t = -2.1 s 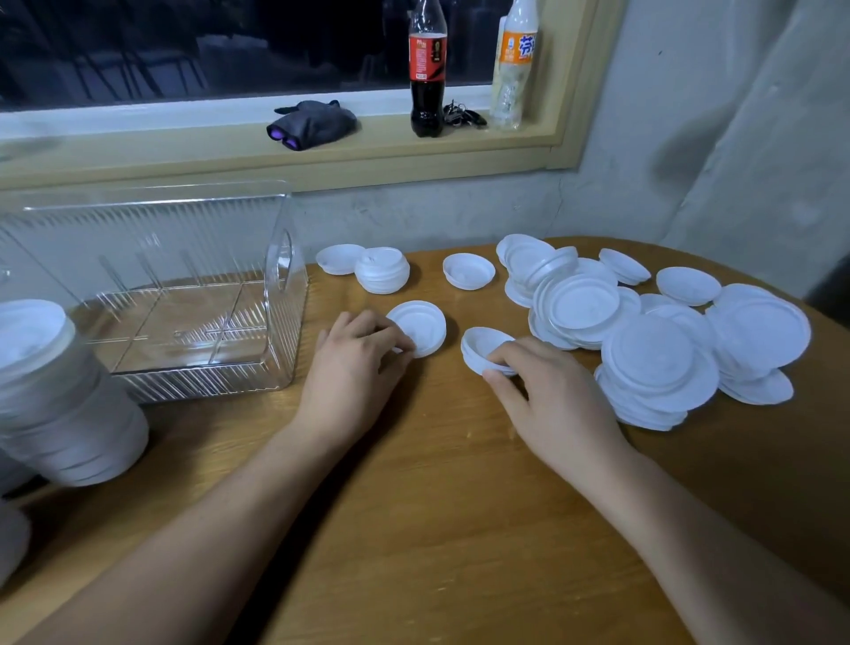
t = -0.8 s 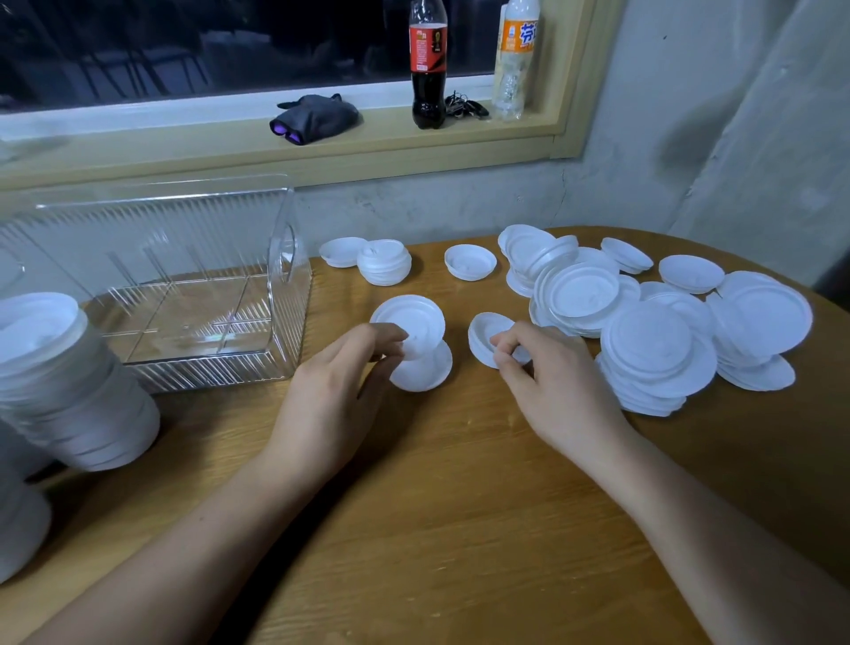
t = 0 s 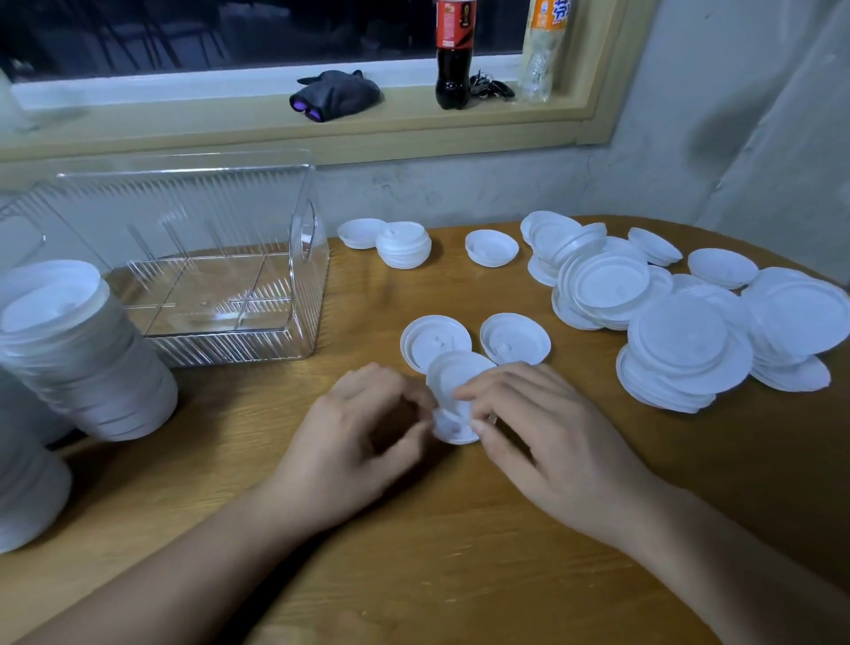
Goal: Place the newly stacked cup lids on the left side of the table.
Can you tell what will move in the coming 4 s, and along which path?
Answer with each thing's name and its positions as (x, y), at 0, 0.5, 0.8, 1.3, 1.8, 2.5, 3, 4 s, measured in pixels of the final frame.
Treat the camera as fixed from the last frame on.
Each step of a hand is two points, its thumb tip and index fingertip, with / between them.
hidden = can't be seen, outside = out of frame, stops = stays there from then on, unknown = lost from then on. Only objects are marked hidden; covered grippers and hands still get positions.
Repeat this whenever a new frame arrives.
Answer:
white plastic cup lid: (434, 342) (436, 343) (422, 336) (466, 367) (462, 403) hidden hidden hidden
white plastic cup lid: (460, 380) (451, 403) (455, 411) (455, 411) hidden hidden hidden hidden
white plastic cup lid: (514, 339) (514, 339) (514, 339) (516, 337) (482, 359) (450, 392) (463, 413) (463, 413)
left hand: (424, 421)/(424, 413) (395, 372)/(412, 344) (403, 365)/(403, 358) (431, 401)/(436, 401) (437, 432)/(430, 427) (466, 446)/(438, 335) (396, 306)/(399, 297) (440, 258)/(397, 209)
right hand: (483, 416)/(488, 429) (471, 433)/(476, 446) (494, 395)/(485, 385) (522, 379)/(516, 366) (505, 391)/(505, 399) (475, 429)/(467, 434) (488, 358)/(471, 354) (474, 294)/(478, 281)

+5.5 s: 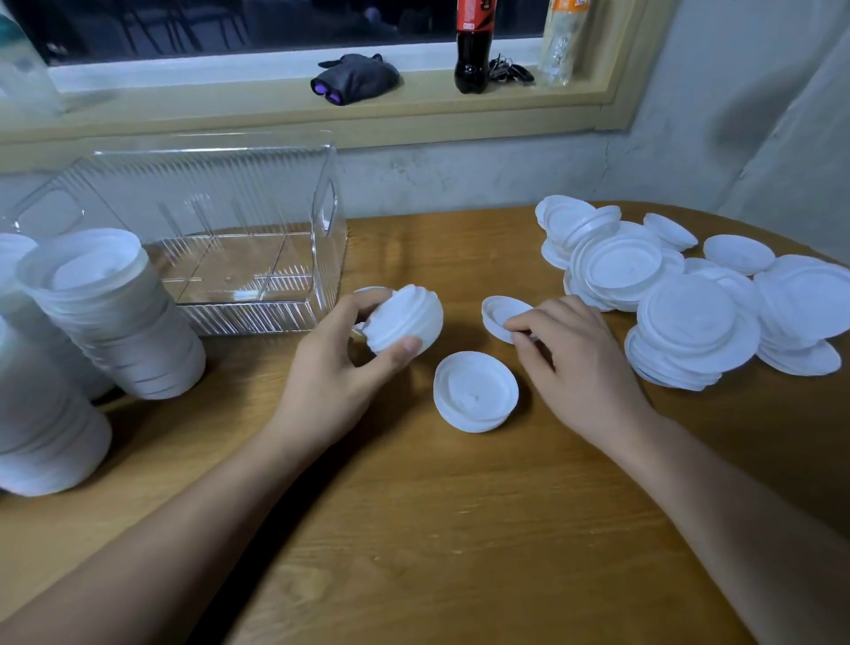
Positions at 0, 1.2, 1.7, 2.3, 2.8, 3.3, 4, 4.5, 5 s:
small stack of white cup lids: (404, 321) (445, 321) (453, 336) (455, 327) (448, 334) (454, 342) (501, 366) (492, 386) (489, 390)
left hand: (411, 342)/(397, 306) (414, 322)/(430, 310) (446, 362)/(425, 303) (354, 279)/(408, 287) (384, 295)/(438, 335) (430, 336)/(448, 365) (471, 403)/(458, 324) (483, 435)/(459, 327) (495, 439)/(474, 335)
right hand: (524, 337)/(515, 333) (472, 369)/(485, 289) (461, 381)/(470, 289) (467, 378)/(492, 305) (458, 385)/(470, 319) (457, 396)/(466, 292) (516, 322)/(496, 336) (499, 351)/(511, 374) (499, 360)/(495, 360)

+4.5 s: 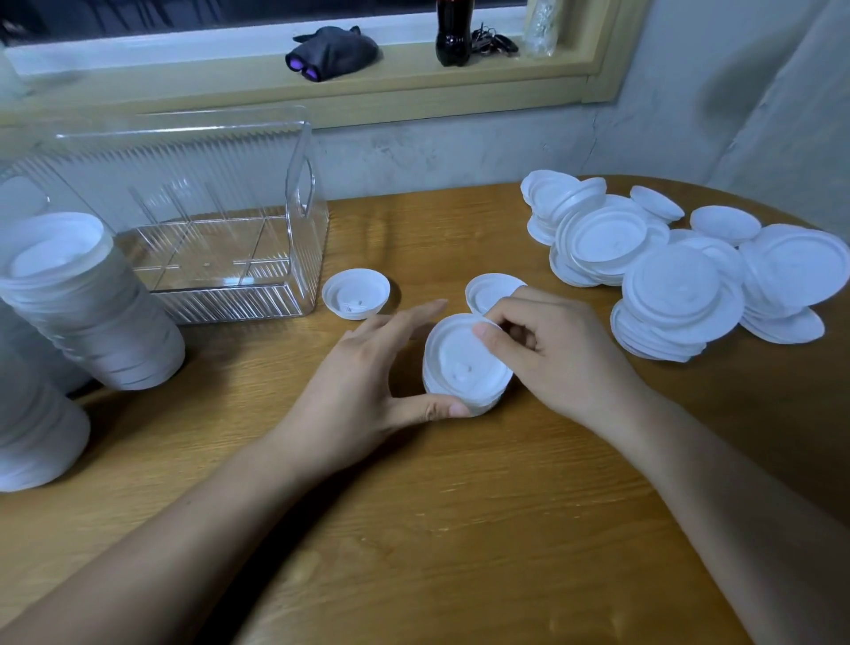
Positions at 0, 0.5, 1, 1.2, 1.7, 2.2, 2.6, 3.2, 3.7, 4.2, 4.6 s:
white plastic cup lid: (494, 293) (494, 293) (494, 293) (494, 297) (508, 299) (456, 341) (456, 376) hidden hidden hidden hidden
white plastic cup lid: (356, 293) (356, 293) (356, 293) (356, 293) (355, 290) (390, 289) (444, 319) (452, 361) (462, 363) (532, 369) (532, 369)
left hand: (467, 412)/(441, 305) (479, 416)/(457, 313) (470, 420)/(453, 326) (462, 410)/(442, 313) (364, 338)/(370, 311) (377, 314)/(384, 301) (423, 354)/(435, 349) (458, 395)/(459, 367) (468, 403)/(454, 319) (540, 406)/(520, 326) (558, 286)/(556, 258)
right hand: (482, 328)/(495, 351) (483, 338)/(479, 337) (477, 330)/(474, 339) (505, 307)/(496, 308) (505, 331)/(497, 320) (481, 381)/(477, 384) (495, 390)/(481, 385) (485, 411)/(478, 370) (499, 398)/(486, 377) (618, 366)/(607, 330) (708, 336)/(726, 288)

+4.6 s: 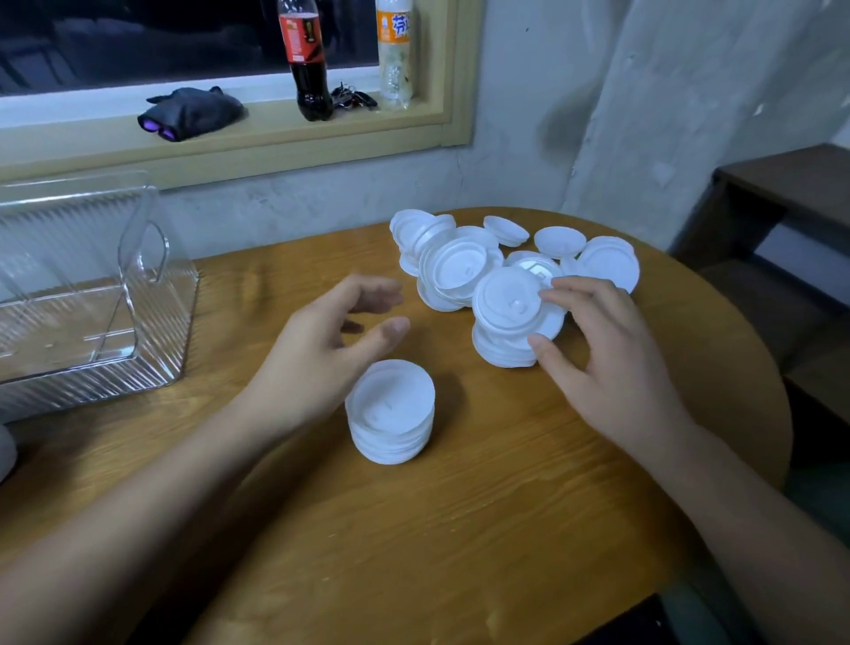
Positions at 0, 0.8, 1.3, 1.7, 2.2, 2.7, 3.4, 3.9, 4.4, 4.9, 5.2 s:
white plastic cup lid: (509, 298) (515, 299) (434, 287) (355, 372) (385, 393) (376, 400) (380, 400) (380, 400) (380, 400) hidden hidden
white plastic cup lid: hidden hidden (512, 307) (505, 307) (455, 358) (452, 382) (480, 387) (587, 358) (604, 351) (540, 323) (430, 339)
white plastic cup lid: hidden hidden hidden hidden (482, 407) (482, 407) (482, 407) (536, 426) (528, 418) (467, 384) (376, 388)
left hand: (401, 318)/(399, 292) (506, 333)/(521, 260) (449, 330)/(435, 244) (385, 413)/(359, 317) (402, 446)/(372, 352) (399, 452)/(369, 343) (410, 425)/(388, 343) (542, 439)/(556, 386) (554, 452)/(516, 362) (484, 436)/(451, 315) (406, 437)/(363, 308)
right hand: (538, 340)/(544, 298) (573, 342)/(556, 313) (562, 343)/(562, 345) (555, 353)/(546, 356) (511, 407)/(506, 404) (445, 419)/(439, 326) (485, 379)/(483, 347) (592, 362)/(600, 330) (604, 360)/(609, 332) (547, 341)/(551, 311) (445, 369)/(438, 338)

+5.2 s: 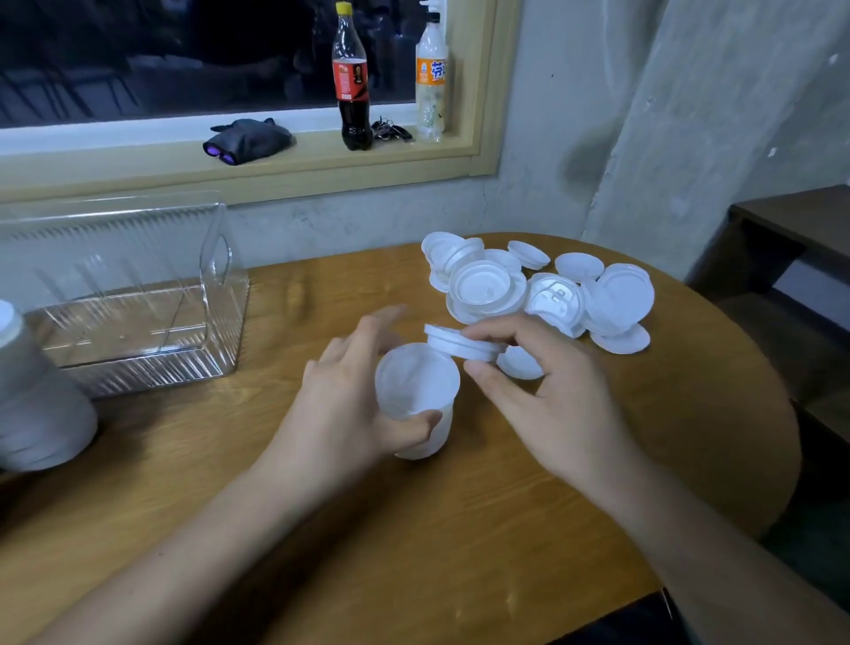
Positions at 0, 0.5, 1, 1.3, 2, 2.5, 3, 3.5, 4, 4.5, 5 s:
white plastic cup lid: (464, 342) (411, 379) (408, 389) (410, 388) (410, 388) (410, 388) (410, 388) hidden hidden hidden hidden
white plastic cup lid: (479, 283) (479, 283) (479, 283) (479, 283) (482, 283) (454, 281) (399, 355) hidden hidden hidden hidden
white plastic cup lid: (522, 359) (522, 359) (522, 359) (522, 359) (540, 337) (533, 312) (445, 312) (405, 371) (406, 382) (415, 377) (415, 377)
left hand: (440, 426)/(406, 313) (434, 442)/(388, 316) (432, 444)/(401, 342) (419, 324)/(411, 307) (453, 314)/(460, 302) (427, 302)/(428, 290) (367, 378)/(374, 372) (387, 413)/(361, 360) (380, 361)/(376, 342) (445, 297)/(452, 287) (480, 325)/(485, 307)
right hand: (476, 368)/(472, 340) (436, 406)/(417, 409) (445, 415)/(415, 407) (509, 374)/(488, 359) (551, 377)/(543, 368) (556, 348)/(546, 348) (484, 347)/(477, 349) (441, 402)/(438, 410) (435, 423)/(427, 423) (521, 377)/(519, 365) (526, 382)/(530, 379)

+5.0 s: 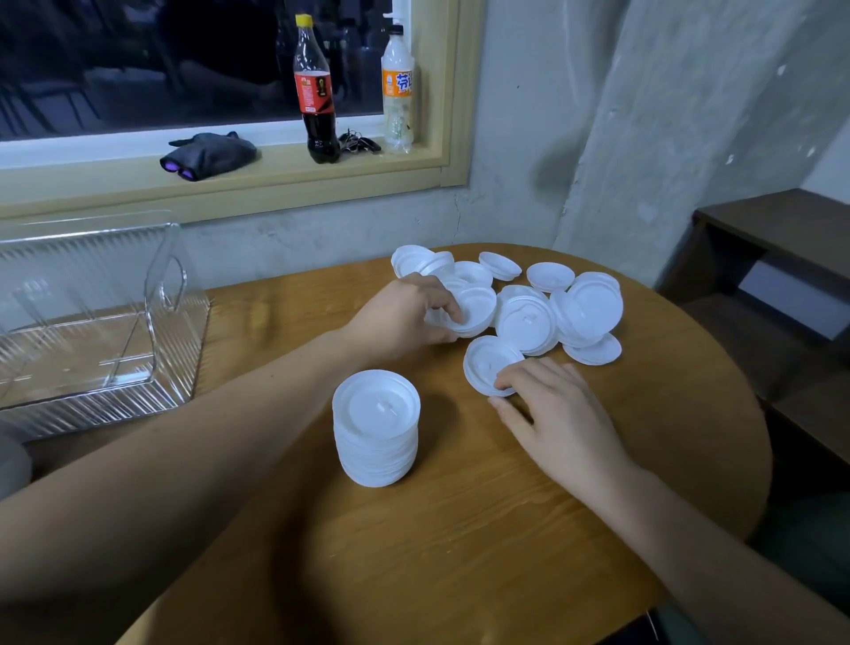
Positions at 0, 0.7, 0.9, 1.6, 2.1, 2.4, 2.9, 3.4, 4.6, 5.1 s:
white plastic cup lid: (469, 307) (402, 304) (384, 356) (338, 411) hidden hidden hidden hidden hidden hidden
white plastic cup lid: (493, 364) (479, 330) (454, 316) (387, 382) (385, 399) (391, 399) (391, 399) (391, 399) hidden hidden
white plastic cup lid: hidden (478, 376) (478, 376) (478, 376) (478, 376) (478, 376) (491, 374) (491, 373) (384, 355) (382, 374)
white plastic cup lid: hidden hidden hidden (448, 305) (448, 305) (448, 305) (448, 305) (454, 304) (355, 400) hidden
left hand: (452, 341)/(457, 323) (372, 331)/(373, 320) (361, 386)/(360, 375) (347, 430)/(319, 376) (360, 442)/(335, 369) (351, 350)/(353, 338) (411, 330)/(417, 313) (433, 328)/(434, 317) (381, 427)/(350, 371) (407, 435)/(383, 351)
right hand: (500, 401)/(504, 397) (505, 354)/(507, 360) (485, 350)/(483, 353) (405, 411)/(410, 420) (407, 442)/(384, 421) (426, 421)/(411, 405) (496, 409)/(492, 392) (500, 403)/(497, 404) (436, 381)/(428, 379) (426, 405)/(424, 411)

